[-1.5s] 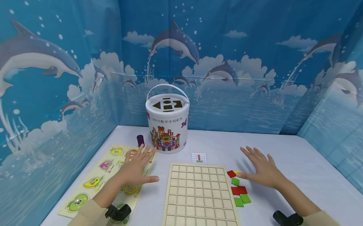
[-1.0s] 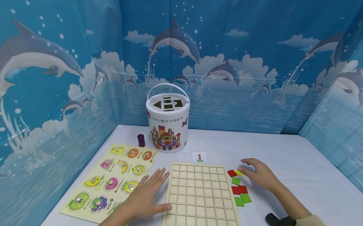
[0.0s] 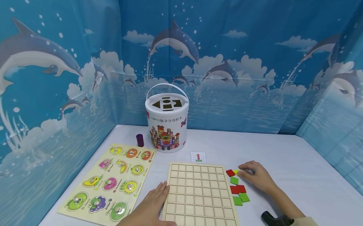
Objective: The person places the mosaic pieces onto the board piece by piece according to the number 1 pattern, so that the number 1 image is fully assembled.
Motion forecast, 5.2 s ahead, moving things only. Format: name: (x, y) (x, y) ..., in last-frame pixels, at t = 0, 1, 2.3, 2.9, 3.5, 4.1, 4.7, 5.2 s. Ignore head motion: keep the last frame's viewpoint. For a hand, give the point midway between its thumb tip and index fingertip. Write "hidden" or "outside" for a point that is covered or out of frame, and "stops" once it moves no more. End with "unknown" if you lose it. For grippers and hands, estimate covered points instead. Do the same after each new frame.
yellow triangle tile: (237, 172) (238, 171) (225, 167) (211, 167) (198, 167) (192, 171) (191, 175) (190, 176)
right hand: (243, 170) (244, 170) (231, 165) (216, 165) (204, 165) (197, 170) (195, 173) (195, 174)

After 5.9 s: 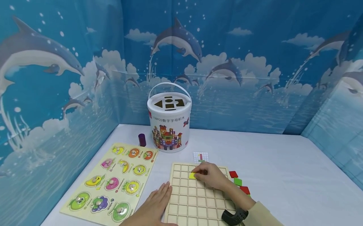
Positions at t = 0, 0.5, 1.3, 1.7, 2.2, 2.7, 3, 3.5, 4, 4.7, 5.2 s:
red square tile: (233, 174) (233, 174) (233, 174) (233, 174) (233, 174) (235, 174) (235, 174) (235, 173) (233, 172) (220, 177) (210, 180)
right hand: (198, 174) (200, 174) (229, 172) (239, 171) (239, 173) (241, 173) (241, 173) (241, 171) (239, 170) (227, 173) (216, 177)

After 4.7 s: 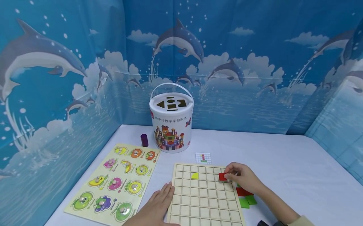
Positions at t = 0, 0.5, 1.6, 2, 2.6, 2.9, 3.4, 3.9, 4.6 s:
red square tile: (223, 177) (212, 181) (203, 176) stops
right hand: (229, 174) (218, 178) (209, 173) (209, 174) (209, 175) (208, 175) (212, 171) (222, 175) (242, 177)

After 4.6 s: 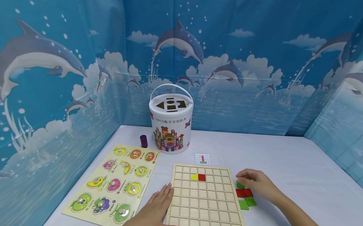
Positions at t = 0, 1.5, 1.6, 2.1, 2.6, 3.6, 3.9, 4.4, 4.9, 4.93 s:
red square tile: (248, 193) (248, 192) (248, 192) (249, 193) (247, 190) (228, 183) (222, 184) (213, 184) (208, 185) (207, 185)
right hand: (242, 178) (254, 192) (254, 192) (253, 190) (249, 186) (232, 180) (225, 180) (216, 180) (211, 181) (210, 181)

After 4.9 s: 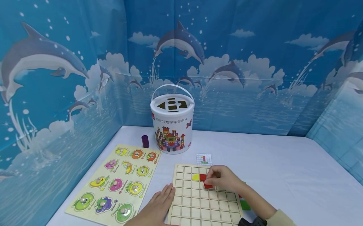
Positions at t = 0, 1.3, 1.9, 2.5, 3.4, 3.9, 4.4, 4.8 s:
right hand: (211, 181) (208, 183) (210, 183) (217, 182) (236, 185) (243, 186) (246, 191) (246, 193)

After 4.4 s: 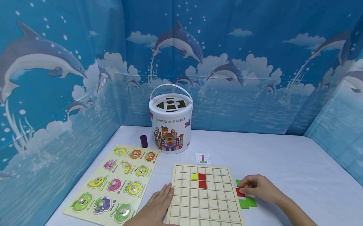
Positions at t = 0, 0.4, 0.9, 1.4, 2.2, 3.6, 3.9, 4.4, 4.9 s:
red square tile: (240, 192) (240, 192) (241, 193) (242, 193) (238, 191) (219, 189) (215, 189) (208, 190) (203, 190)
right hand: (245, 189) (245, 192) (245, 192) (246, 189) (243, 188) (222, 185) (218, 185) (212, 187) (208, 187)

